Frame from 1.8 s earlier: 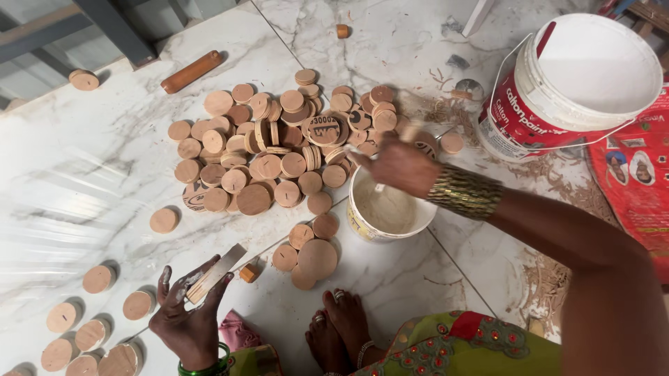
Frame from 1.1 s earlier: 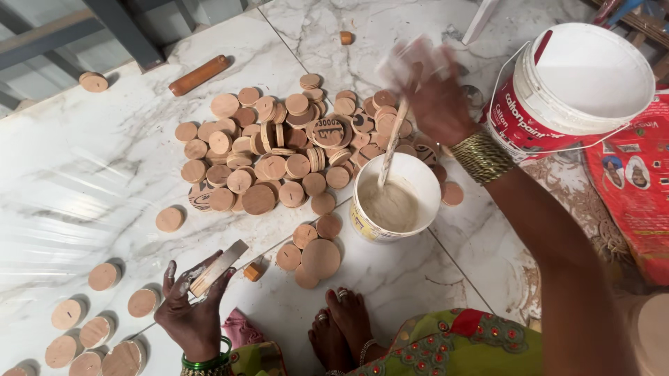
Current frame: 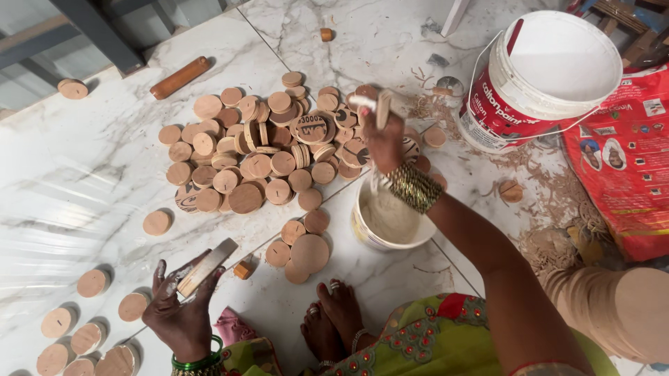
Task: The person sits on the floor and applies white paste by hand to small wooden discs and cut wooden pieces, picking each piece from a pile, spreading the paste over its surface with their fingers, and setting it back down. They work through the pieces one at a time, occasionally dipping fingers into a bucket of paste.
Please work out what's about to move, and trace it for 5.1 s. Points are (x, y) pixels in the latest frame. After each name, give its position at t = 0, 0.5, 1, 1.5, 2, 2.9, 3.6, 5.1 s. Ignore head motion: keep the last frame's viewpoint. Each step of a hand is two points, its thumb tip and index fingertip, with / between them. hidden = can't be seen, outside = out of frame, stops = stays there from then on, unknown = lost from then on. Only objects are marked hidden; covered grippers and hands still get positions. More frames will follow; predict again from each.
thick plywood disc with a dark face: (207, 267) (225, 193) (213, 175) (262, 189) (267, 110) (366, 99) (379, 101) (404, 114)
long wooden stirring stick: (379, 141) (438, 65) stops
left hand: (213, 271)/(200, 260) (231, 200)/(217, 188) (219, 177)/(209, 165) (267, 194)/(256, 184) (273, 113)/(260, 103) (369, 108)/(360, 93) (380, 107)/(371, 98) (405, 126)/(395, 113)
right hand: (360, 113)/(360, 118) (427, 135)/(421, 112) (390, 169)/(375, 169) (423, 146)/(410, 148) (331, 93)/(319, 94) (394, 118)/(380, 91) (407, 129)/(395, 107) (422, 111)/(427, 57)

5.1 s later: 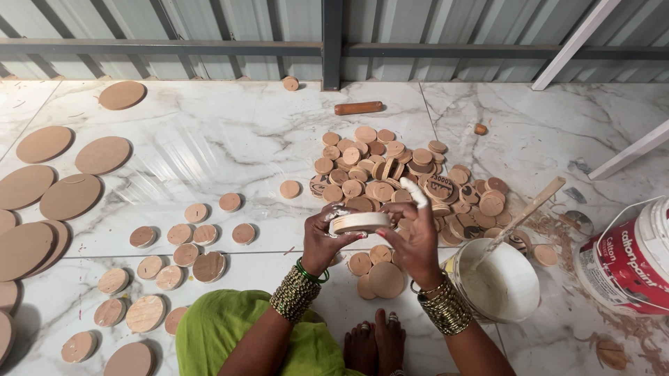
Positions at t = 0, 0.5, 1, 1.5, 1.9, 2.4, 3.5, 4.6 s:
thick plywood disc with a dark face: (361, 222) (350, 213) (344, 215) (339, 213) (335, 208) (334, 211) (319, 209) (306, 207)
left hand: (361, 236)/(357, 217) (343, 225)/(333, 208) (338, 230)/(328, 210) (334, 223)/(323, 209) (325, 225)/(314, 204) (330, 224)/(320, 206) (313, 222)/(305, 203) (304, 221)/(291, 202)
right hand: (376, 230)/(405, 182) (389, 221)/(388, 207) (366, 240)/(369, 209) (363, 238)/(369, 208) (338, 246)/(332, 217) (339, 241)/(333, 209) (350, 228)/(351, 206) (343, 226)/(334, 189)

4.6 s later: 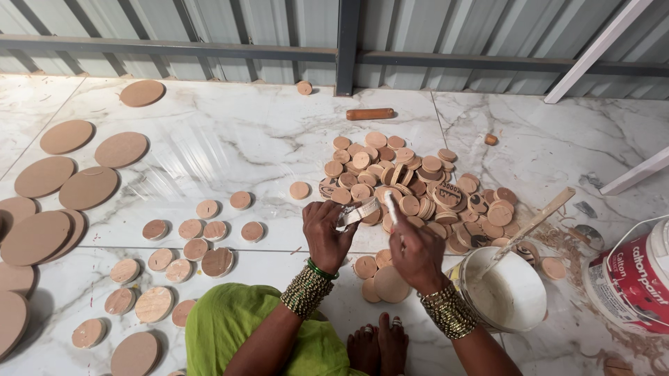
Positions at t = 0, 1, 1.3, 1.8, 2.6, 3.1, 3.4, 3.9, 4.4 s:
thick plywood disc with a dark face: (360, 212) (346, 210) (343, 210) (342, 213) (339, 218) (354, 231) (355, 229) (349, 226) (347, 222)
left hand: (356, 225)/(347, 207) (348, 221)/(338, 205) (347, 219)/(336, 204) (345, 223)/(338, 205) (342, 225)/(343, 205) (362, 246)/(351, 221) (367, 244)/(352, 219) (366, 243)/(351, 216) (362, 236)/(345, 212)
right hand: (394, 231)/(389, 196) (378, 225)/(364, 226) (375, 233)/(366, 219) (355, 246)/(362, 205) (370, 240)/(347, 219) (370, 222)/(346, 226) (384, 222)/(359, 224) (372, 227)/(351, 231) (379, 220)/(359, 223)

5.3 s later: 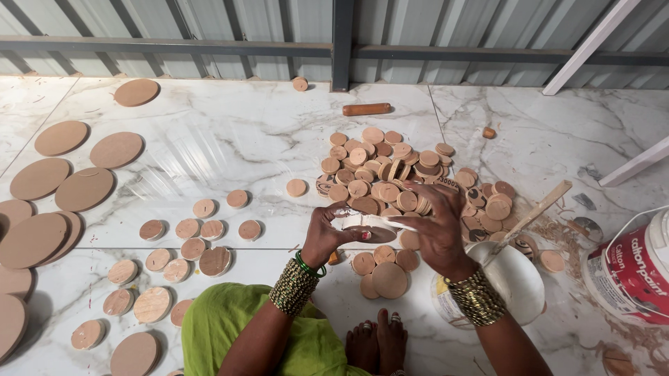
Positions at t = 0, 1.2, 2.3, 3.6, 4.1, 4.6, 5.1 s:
thick plywood disc with a dark face: (367, 229) (361, 227) (347, 202) outside outside stops
left hand: (365, 235)/(363, 214) (358, 226)/(355, 216) (333, 202)/(336, 187) outside outside (173, 218)/(107, 206) (356, 202)/(348, 187)
right hand: (420, 220)/(390, 217) (407, 219)/(385, 214) (504, 211)/(504, 195) unknown

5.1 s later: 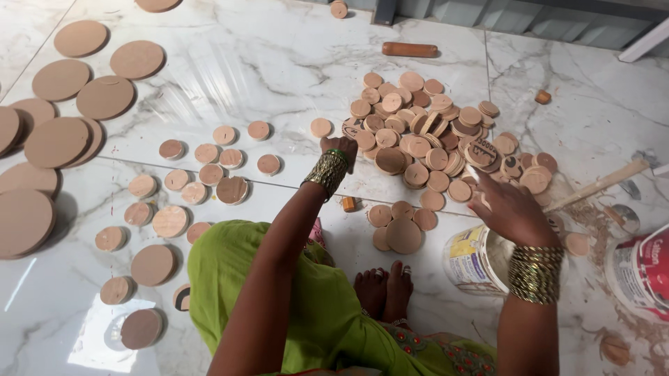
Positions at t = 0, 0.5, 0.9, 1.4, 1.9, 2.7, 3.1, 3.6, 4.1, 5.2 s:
wide tan wooden disc: (403, 235) (403, 235) (407, 237) (448, 203) (433, 186) (550, 253) outside hidden hidden hidden
small plywood disc: (401, 211) (401, 211) (401, 211) (401, 211) (401, 211) (401, 211) (401, 211) (409, 223) (411, 231) (471, 205)
left hand: (354, 155)/(349, 137) (383, 200)/(393, 188) (410, 247)/(434, 232) (443, 227)/(455, 188) (433, 189)/(431, 161) (517, 242)/(521, 230) (411, 209)/(392, 177) (411, 234)/(423, 214) (414, 236)/(425, 226) (476, 222)/(472, 191)
right hand: (472, 205)/(479, 168) (504, 204)/(509, 167) (522, 253)/(519, 220) (511, 273)/(510, 247) (506, 278)/(502, 253) (551, 266)/(620, 236) outside outside (502, 289)/(488, 277) (581, 301)/(571, 285)

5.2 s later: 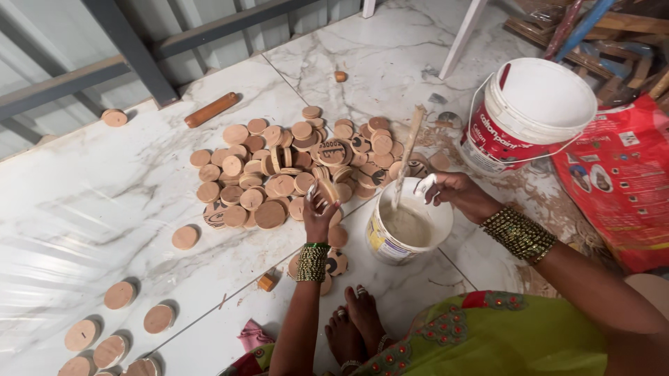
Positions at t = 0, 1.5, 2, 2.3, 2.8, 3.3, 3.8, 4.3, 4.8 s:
small plywood disc: (327, 191) (323, 160) (316, 160) (312, 160) (313, 162) (321, 165) (319, 166) (308, 165) (316, 163)
left hand: (339, 202)/(318, 181) (347, 179)/(317, 138) (341, 180)/(308, 135) (338, 179)/(304, 136) (338, 183)/(304, 137) (345, 186)/(310, 139) (343, 186)/(307, 139) (332, 179)/(299, 140) (336, 181)/(305, 143)
right hand: (438, 199)/(425, 194) (371, 142)/(344, 129) (351, 144)/(327, 129) (348, 154)/(324, 139) (358, 151)/(334, 134) (359, 165)/(334, 145) (358, 154)/(336, 139) (354, 177)/(325, 165) (348, 162)/(323, 149)

